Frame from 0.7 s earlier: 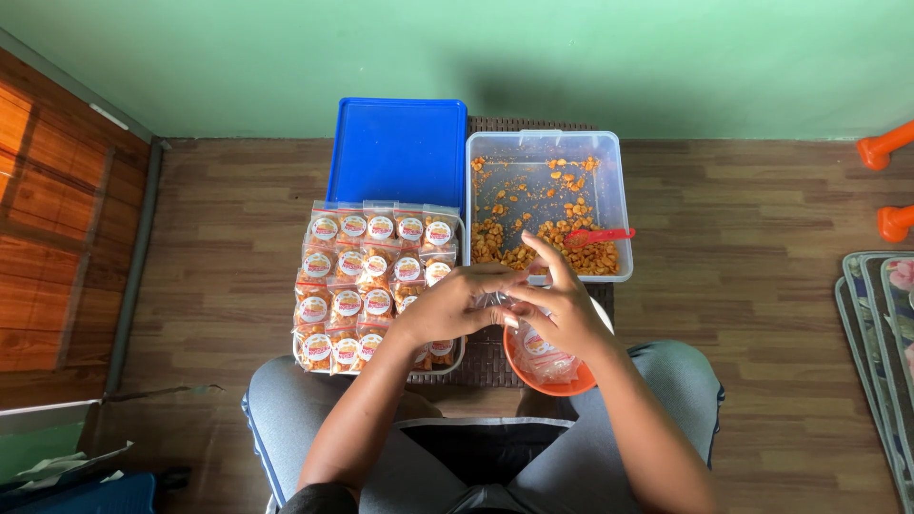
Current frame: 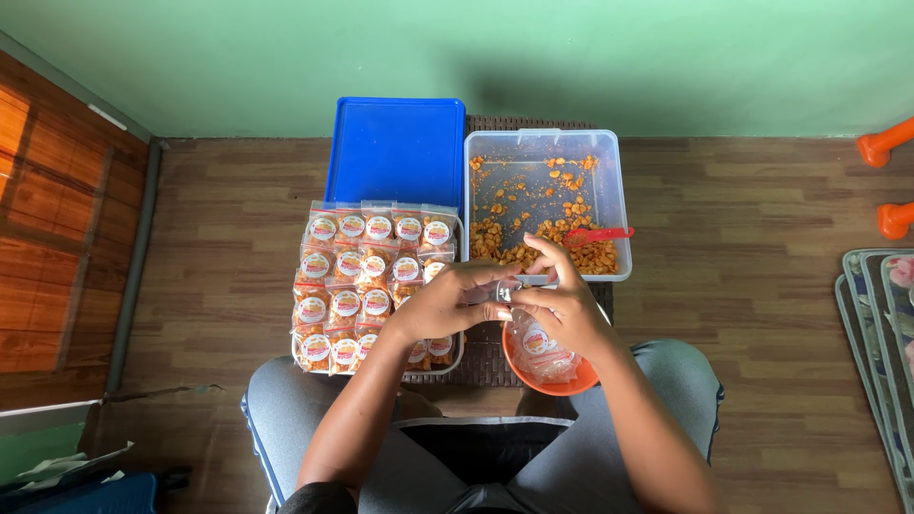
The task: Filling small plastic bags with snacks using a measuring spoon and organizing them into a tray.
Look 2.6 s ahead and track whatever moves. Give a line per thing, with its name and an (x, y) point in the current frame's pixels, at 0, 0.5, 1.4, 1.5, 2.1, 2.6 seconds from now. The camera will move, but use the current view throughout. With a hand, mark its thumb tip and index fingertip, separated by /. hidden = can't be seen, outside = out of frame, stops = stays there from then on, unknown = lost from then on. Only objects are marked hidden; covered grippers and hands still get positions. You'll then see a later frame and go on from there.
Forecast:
small clear plastic bag: (503, 294) (506, 296) (498, 292) (499, 292) (479, 276) (467, 244)
left hand: (511, 315)/(522, 269) (513, 313)/(527, 279) (517, 317)/(517, 278) (516, 316)/(515, 277) (506, 295)/(505, 261) (486, 263)/(474, 224)
right hand: (514, 300)/(511, 302) (513, 302)/(513, 299) (520, 293)/(501, 295) (521, 293)/(502, 297) (561, 257)/(560, 242) (605, 245)/(616, 231)

